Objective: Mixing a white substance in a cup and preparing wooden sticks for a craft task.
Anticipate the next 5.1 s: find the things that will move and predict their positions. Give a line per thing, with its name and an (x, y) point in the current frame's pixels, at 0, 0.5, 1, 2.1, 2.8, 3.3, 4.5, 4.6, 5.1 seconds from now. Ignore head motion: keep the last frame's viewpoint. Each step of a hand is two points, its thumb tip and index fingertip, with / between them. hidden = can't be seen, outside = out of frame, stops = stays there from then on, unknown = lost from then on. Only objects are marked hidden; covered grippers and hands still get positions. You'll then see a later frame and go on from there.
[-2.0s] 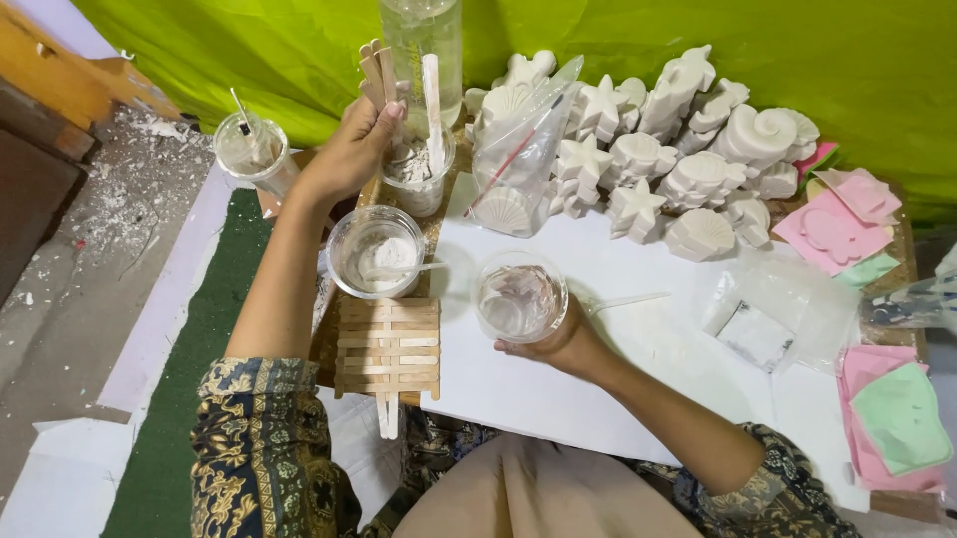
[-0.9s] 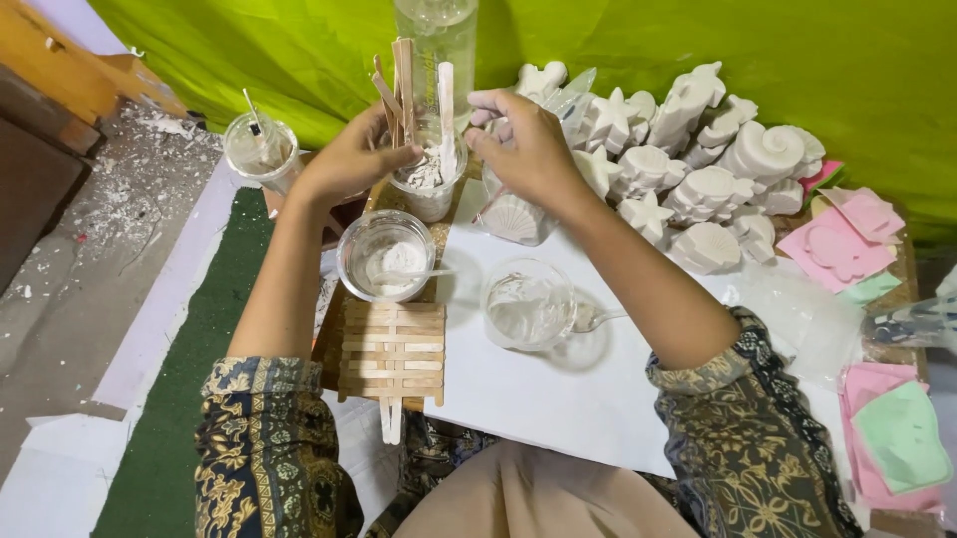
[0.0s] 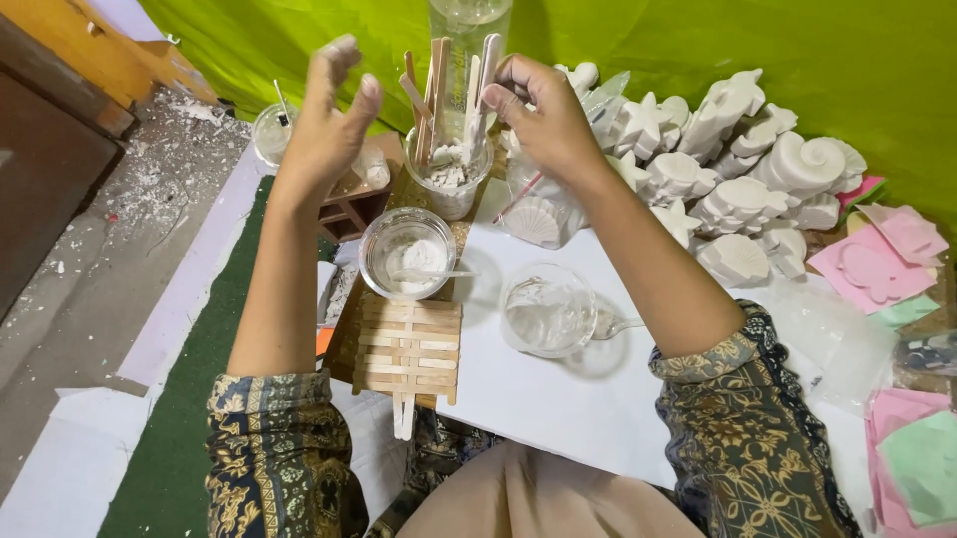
white plaster-coated wooden sticks: (480, 96) (457, 92) (476, 94) (475, 101) (474, 113) (484, 105) (425, 85) (416, 86) (428, 107)
bunch of plain wooden sticks: (429, 105) (441, 98) (429, 104) (442, 111) (444, 115) (449, 113) (464, 103) stops
left hand: (391, 91)/(360, 45) (453, 104)/(439, 89) (421, 95)/(406, 89) (442, 101)/(446, 64) (455, 121)/(434, 129) (427, 105)/(404, 63) (438, 95)/(429, 101) (429, 95)/(422, 103) (440, 117)/(433, 125)
right hand: (486, 93)/(484, 100) (453, 90)/(455, 101) (481, 94)/(480, 103) (475, 97)/(490, 116) (474, 106)/(480, 121) (483, 100)/(488, 116) (496, 91)/(501, 71) (494, 88)/(490, 84) (490, 91)/(487, 84)

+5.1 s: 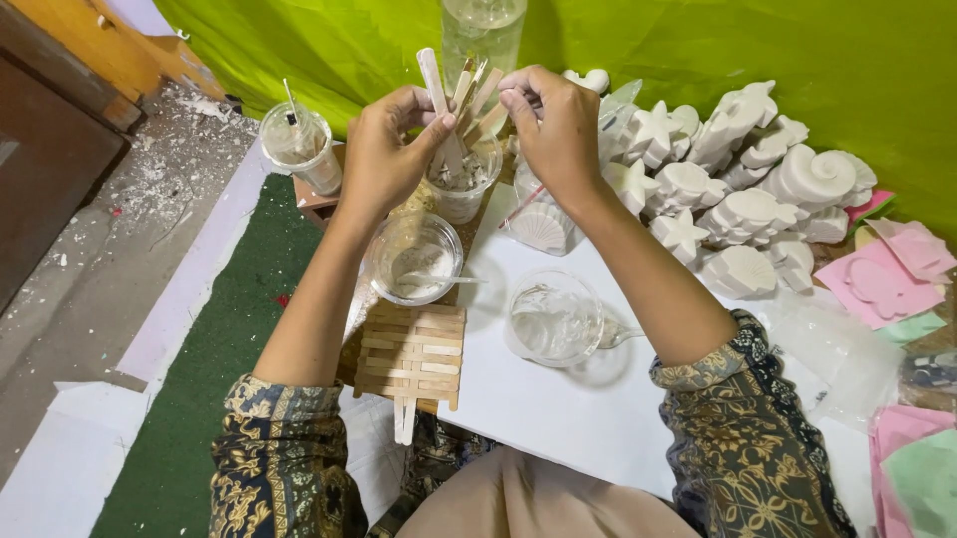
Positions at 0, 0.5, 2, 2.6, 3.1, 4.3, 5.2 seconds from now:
white plaster-coated wooden sticks: (441, 108) (432, 87) (421, 89) (415, 96) stops
left hand: (453, 118)/(445, 126) (460, 101)/(442, 109) (442, 98)/(437, 104) (438, 95)/(427, 120) (442, 97)/(433, 115) (440, 103)/(444, 92) (440, 105)/(445, 101)
right hand: (503, 93)/(500, 86) (464, 145)/(477, 118) (453, 147)/(462, 145) (457, 142)/(472, 157) (462, 135)/(464, 139) (453, 147)/(451, 129) (452, 152)/(455, 142)

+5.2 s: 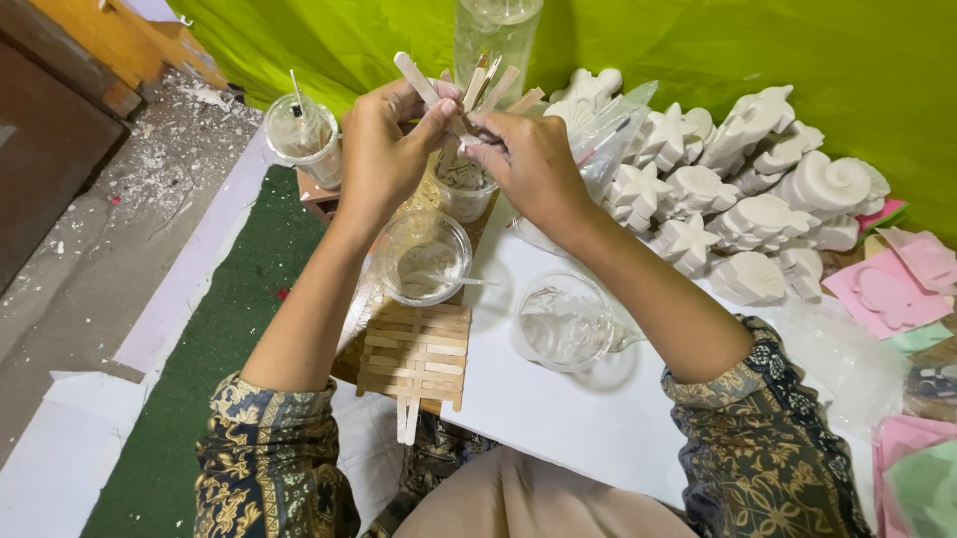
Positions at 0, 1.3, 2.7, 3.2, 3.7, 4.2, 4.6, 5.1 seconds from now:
left hand: (455, 104)/(460, 99) (467, 103)/(466, 124) (459, 93)/(438, 129) (452, 91)/(436, 124) (448, 90)/(439, 115) (444, 98)/(445, 112) (450, 89)/(424, 131) (452, 90)/(444, 116)
right hand: (465, 152)/(468, 141) (471, 130)/(463, 127) (465, 138)/(470, 127) (484, 134)/(471, 122) (462, 151)/(462, 138) (477, 144)/(466, 154) (467, 150)/(469, 164) (475, 146)/(473, 151)

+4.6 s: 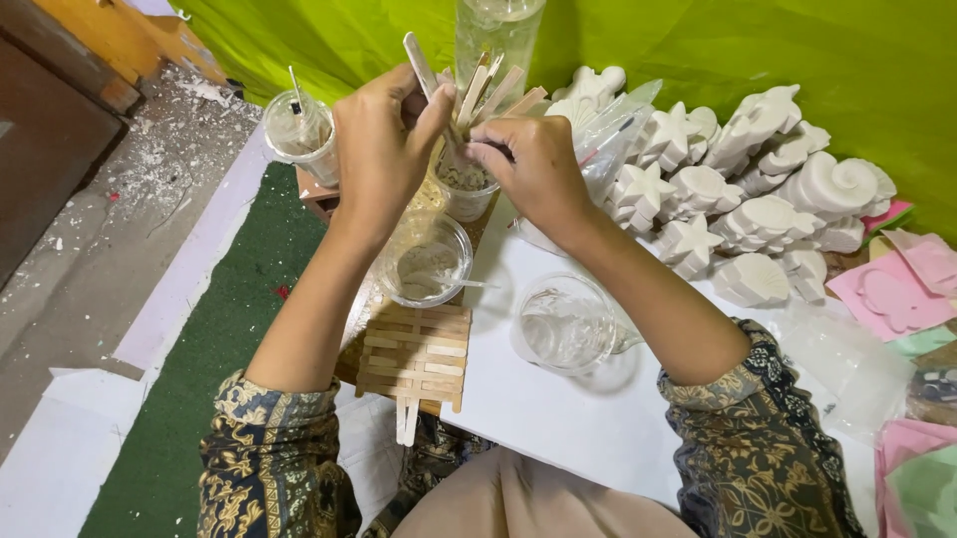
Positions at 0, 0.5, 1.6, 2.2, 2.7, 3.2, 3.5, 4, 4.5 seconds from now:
left hand: (449, 85)/(422, 127) (450, 85)/(443, 112) (451, 79)/(449, 92) (448, 85)/(447, 93) (450, 78)/(443, 100) (453, 84)/(448, 109) (462, 83)/(454, 100) stops
right hand: (466, 147)/(468, 161) (474, 142)/(472, 148) (470, 143)/(471, 125) (477, 140)/(470, 143) (467, 147)/(456, 107) (466, 153)/(461, 134) (465, 138)/(485, 136) (480, 138)/(471, 131) (464, 141)/(478, 144)

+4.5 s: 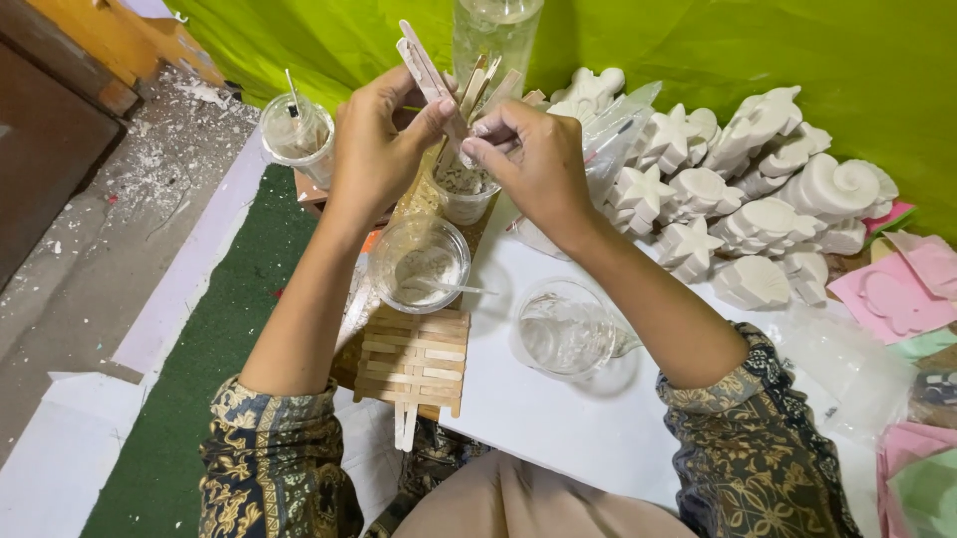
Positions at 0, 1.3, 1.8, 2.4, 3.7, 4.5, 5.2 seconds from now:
white plaster-coated wooden sticks: (437, 94) (466, 100) (430, 92) (427, 98) (422, 98) (419, 92) (413, 94)
left hand: (454, 99)/(454, 100) (472, 115)/(461, 122) (450, 90)/(439, 103) (460, 108)/(438, 93) (455, 104)/(430, 101) (450, 99)/(431, 96) (444, 98)/(424, 99)
right hand: (462, 142)/(477, 146) (476, 156)/(475, 147) (465, 156)/(472, 140) (474, 153)/(480, 151) (472, 148)/(496, 159) (474, 126)/(475, 121) (478, 134)/(485, 144)

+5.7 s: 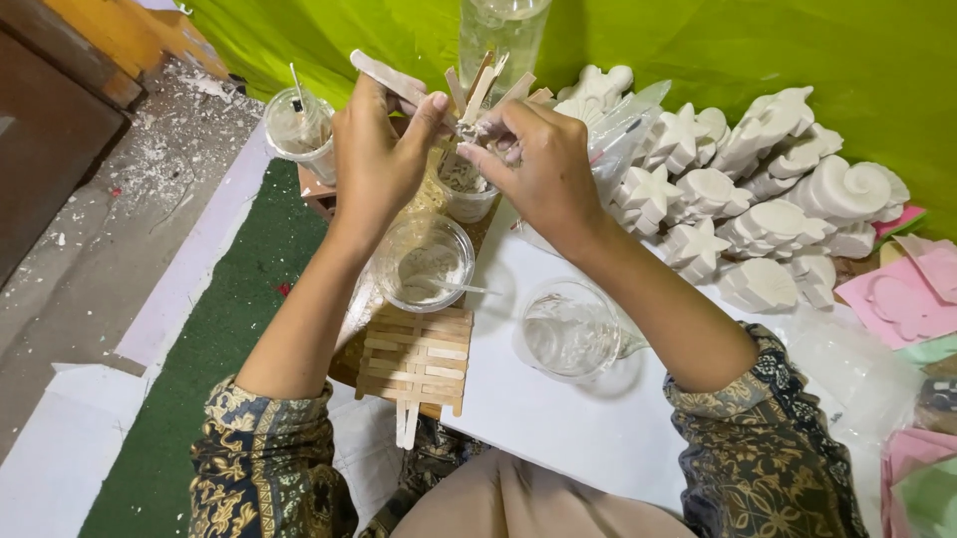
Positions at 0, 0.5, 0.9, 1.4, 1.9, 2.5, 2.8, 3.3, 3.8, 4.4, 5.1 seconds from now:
left hand: (445, 95)/(423, 97) (449, 93)/(426, 103) (440, 90)/(418, 100) (443, 94)/(422, 107) (423, 82)/(407, 86) (455, 115)/(440, 99) (455, 102)/(444, 104) (447, 105)/(431, 98) (442, 104)/(424, 100) (451, 117)/(433, 109) (448, 113)/(420, 143)
right hand: (464, 149)/(485, 132) (473, 129)/(479, 129) (467, 140)/(489, 144) (468, 142)/(499, 158) (482, 142)/(489, 138) (473, 138)/(478, 119) (473, 137)/(477, 133) (471, 134)/(476, 118) (470, 142)/(474, 125) (473, 141)/(480, 152) (483, 135)/(490, 149)

